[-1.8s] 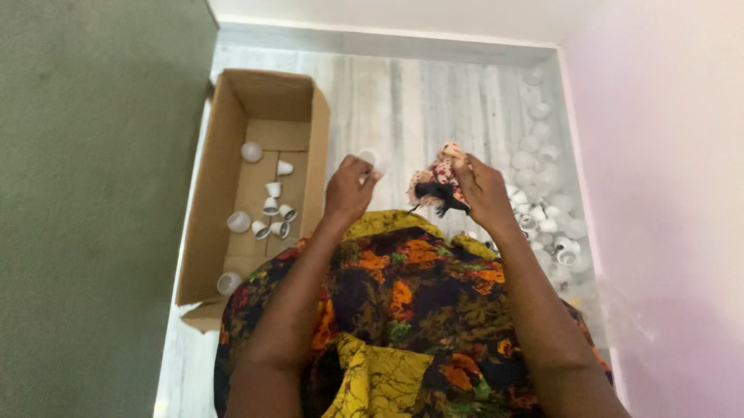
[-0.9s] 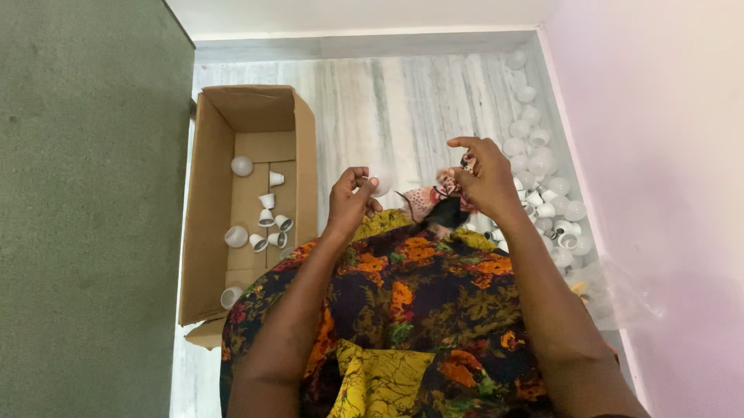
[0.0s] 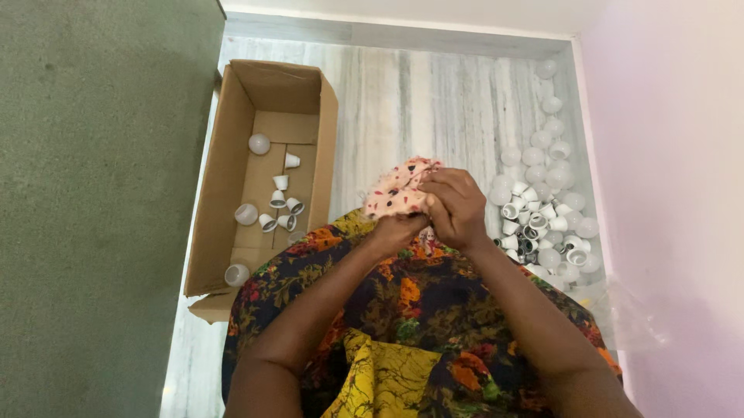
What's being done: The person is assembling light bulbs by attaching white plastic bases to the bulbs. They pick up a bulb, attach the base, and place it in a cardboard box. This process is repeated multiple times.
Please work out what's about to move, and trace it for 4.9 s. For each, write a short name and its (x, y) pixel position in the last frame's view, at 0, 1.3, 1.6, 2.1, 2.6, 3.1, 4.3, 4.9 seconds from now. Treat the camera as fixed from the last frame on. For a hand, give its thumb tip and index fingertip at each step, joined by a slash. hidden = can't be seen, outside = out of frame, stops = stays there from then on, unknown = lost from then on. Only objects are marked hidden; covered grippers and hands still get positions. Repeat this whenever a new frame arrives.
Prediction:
pink patterned cloth with black patch: (401, 192) (399, 190) (408, 186) (445, 180) (401, 172) (432, 198) (414, 197) (437, 168)
translucent bulb dome: hidden hidden (445, 218) (439, 202) (420, 198) (399, 194) (389, 189) (402, 184)
left hand: (428, 217)/(425, 227) (420, 199)/(433, 198) (435, 210)/(442, 211) (422, 190)/(431, 188) (389, 170)/(414, 190) (408, 203)/(403, 174) (382, 166)/(393, 176) (415, 181)/(404, 170)
right hand: (431, 195)/(424, 184) (421, 181)/(424, 159) (440, 165)/(435, 178) (456, 158)/(450, 169) (405, 221)/(406, 190) (407, 226)/(398, 212) (400, 227)/(390, 211) (421, 184)/(417, 199)

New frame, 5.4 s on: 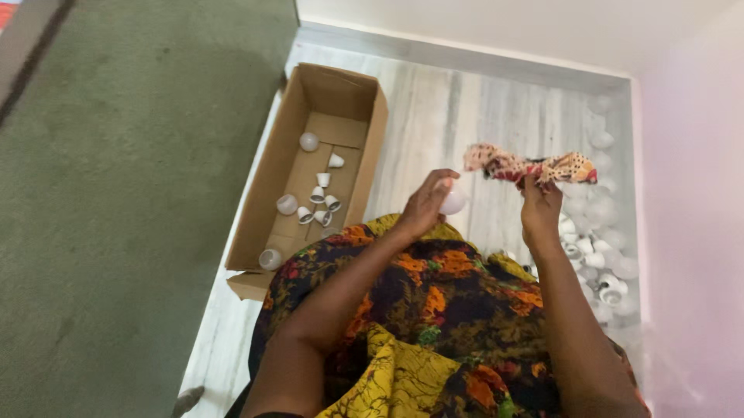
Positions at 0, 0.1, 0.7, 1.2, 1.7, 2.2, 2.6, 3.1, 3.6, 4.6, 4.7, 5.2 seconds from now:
pink patterned cloth with black patch: (530, 168) (543, 168) (472, 223) (457, 190) (486, 213) (650, 358) (566, 297) (578, 295) (504, 271) (428, 77) (413, 38) (488, 201)
translucent bulb dome: (451, 199) (445, 197) hidden hidden hidden hidden hidden hidden (321, 160) stops
white plastic bulb base: hidden hidden hidden hidden hidden hidden hidden (603, 280) (487, 237) (425, 218) (420, 217) (431, 206)
left hand: (451, 182)/(456, 174) (442, 179)/(451, 178) (472, 225)/(474, 225) (438, 204)/(434, 183) (352, 199)/(341, 198) (349, 205)/(330, 199) (348, 210)/(323, 200) (361, 205)/(327, 189) (484, 251)/(479, 238) (413, 224)/(405, 221) (423, 217)/(418, 210) (425, 202)/(427, 206)
right hand: (528, 172)/(519, 174) (542, 173)/(531, 172) (483, 193)/(478, 184) (465, 200)/(454, 193) (512, 209)/(523, 182) (611, 315)/(607, 311) (577, 277)/(570, 260) (599, 272)/(597, 271) (505, 233)/(515, 233) (652, 124)/(618, 101) (698, 89)/(658, 61) (486, 230)/(499, 195)

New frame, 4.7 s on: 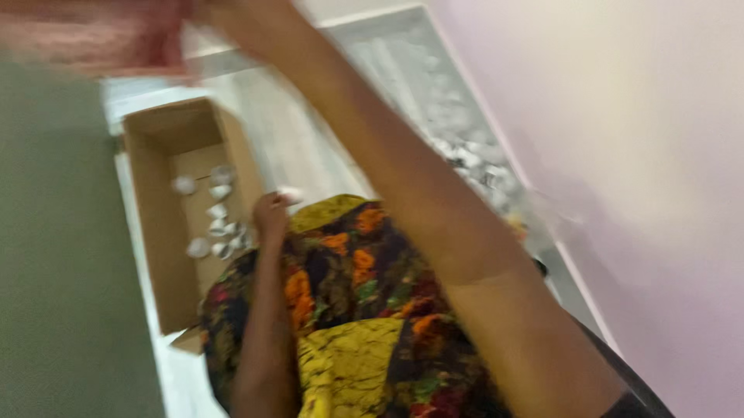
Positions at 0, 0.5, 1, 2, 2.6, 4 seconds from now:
pink patterned cloth with black patch: (105, 35) (308, 144) (298, 190) (283, 178) (322, 194) (301, 186)
white plastic bulb base: (289, 195) (280, 178) hidden hidden (302, 181) (264, 187)
left hand: (292, 193)/(285, 190) (272, 178)/(278, 180) (312, 202)/(313, 202) (294, 193)/(299, 193) (301, 196)/(301, 182) (261, 191)/(249, 179)
right hand: outside (320, 168)/(313, 135) (310, 207)/(305, 184) (303, 197)/(287, 179) (306, 175)/(300, 170) (304, 169)/(310, 160)

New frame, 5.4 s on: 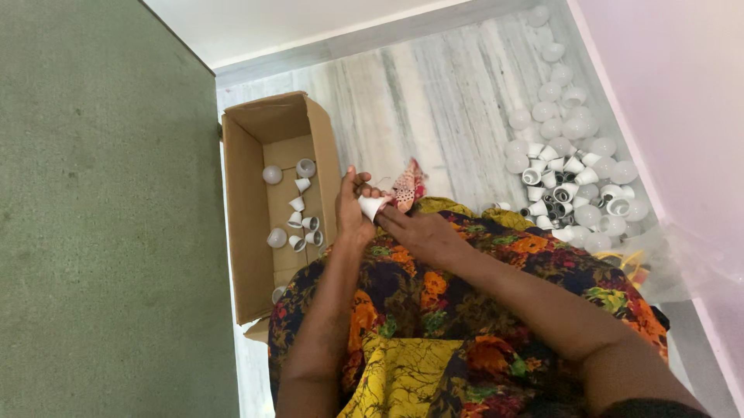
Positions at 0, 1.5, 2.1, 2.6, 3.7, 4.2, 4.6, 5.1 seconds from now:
pink patterned cloth with black patch: (406, 189) (407, 195) (383, 220) (382, 215) (413, 166) (444, 139) (412, 174) (446, 175)
white plastic bulb base: (372, 207) (380, 200) (368, 200) (365, 196) (413, 191) (430, 203) (421, 200) (410, 197)
left hand: (348, 168)/(365, 178) (379, 167)/(380, 175) (359, 171)/(368, 173) (348, 166)/(362, 171) (405, 193)/(406, 186) (421, 195)/(412, 193) (392, 186)/(403, 182) (415, 199)/(413, 188)
right hand: (406, 233)/(380, 215) (415, 244)/(383, 210) (387, 245)/(370, 207) (384, 231)/(373, 204) (423, 161)/(420, 164) (466, 126)/(452, 134) (407, 203)/(394, 173) (414, 197)/(417, 182)

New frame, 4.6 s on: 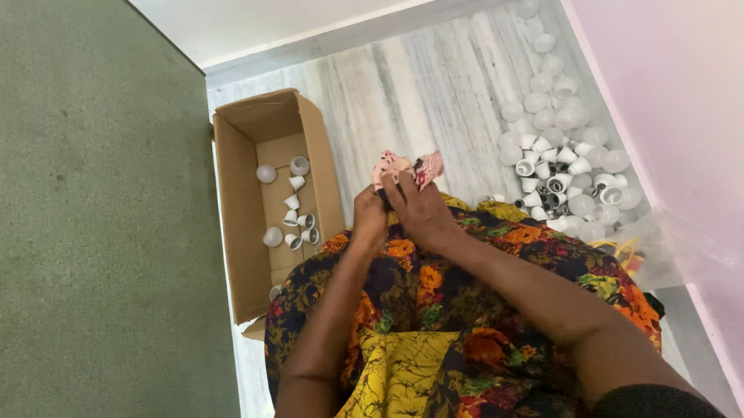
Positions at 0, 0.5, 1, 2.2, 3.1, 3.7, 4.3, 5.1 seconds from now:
pink patterned cloth with black patch: (407, 171) (441, 171) (408, 181) (470, 157) (663, 203) (606, 181) (564, 183) (394, 171)
white plastic bulb base: (417, 197) (405, 195) (276, 180) hidden hidden hidden hidden (296, 199)
white bulb with metal cap: hidden hidden hidden hidden hidden hidden (557, 139) (380, 168)
left hand: (388, 184)/(398, 180) (411, 196)/(408, 186) (283, 181)/(277, 181) (322, 218)/(313, 223) (361, 232)/(350, 216) (360, 231)/(351, 216) (379, 224)/(373, 208) (346, 158)/(378, 149)
right hand: (403, 200)/(390, 170) (410, 195)/(412, 179) (401, 189)/(402, 182) (405, 174)/(390, 163) (616, 182)/(625, 150) (602, 150)/(619, 134) (561, 140)/(564, 137) (432, 151)/(409, 149)

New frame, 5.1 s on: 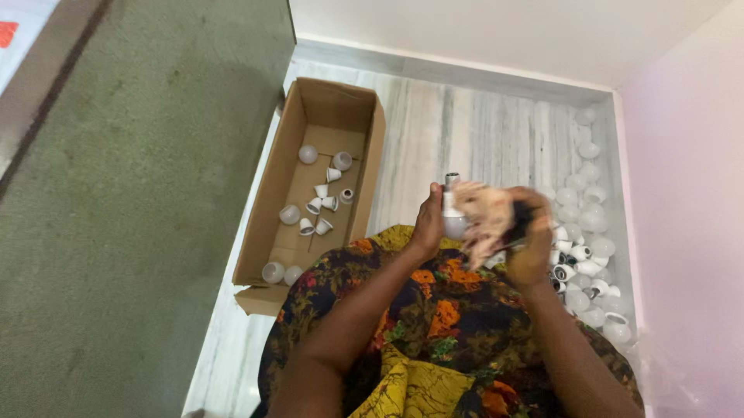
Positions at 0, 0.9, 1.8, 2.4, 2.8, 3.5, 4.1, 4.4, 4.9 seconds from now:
pink patterned cloth with black patch: (488, 221) (493, 249) (489, 242) (481, 273) (474, 267) (441, 220) (456, 237) (446, 231) (455, 280)
white bulb with metal cap: (453, 209) (456, 233) (451, 220) (449, 220) (446, 221) hidden hidden hidden (449, 231)
left hand: (430, 187)/(458, 191) (461, 206)/(455, 207) (450, 198)/(447, 202) (452, 201)/(447, 201) (450, 199)/(443, 203) (432, 201)/(439, 213) (445, 215)/(450, 222) (439, 216)/(440, 218) (453, 214)/(451, 201)
right hand: (537, 221)/(510, 209) (474, 231)/(478, 217) (471, 240)/(475, 218) (472, 220)/(463, 230) (465, 241)/(472, 231) (454, 232)/(453, 201) (454, 258)/(462, 232) (454, 253)/(457, 223) (434, 260)/(434, 227)

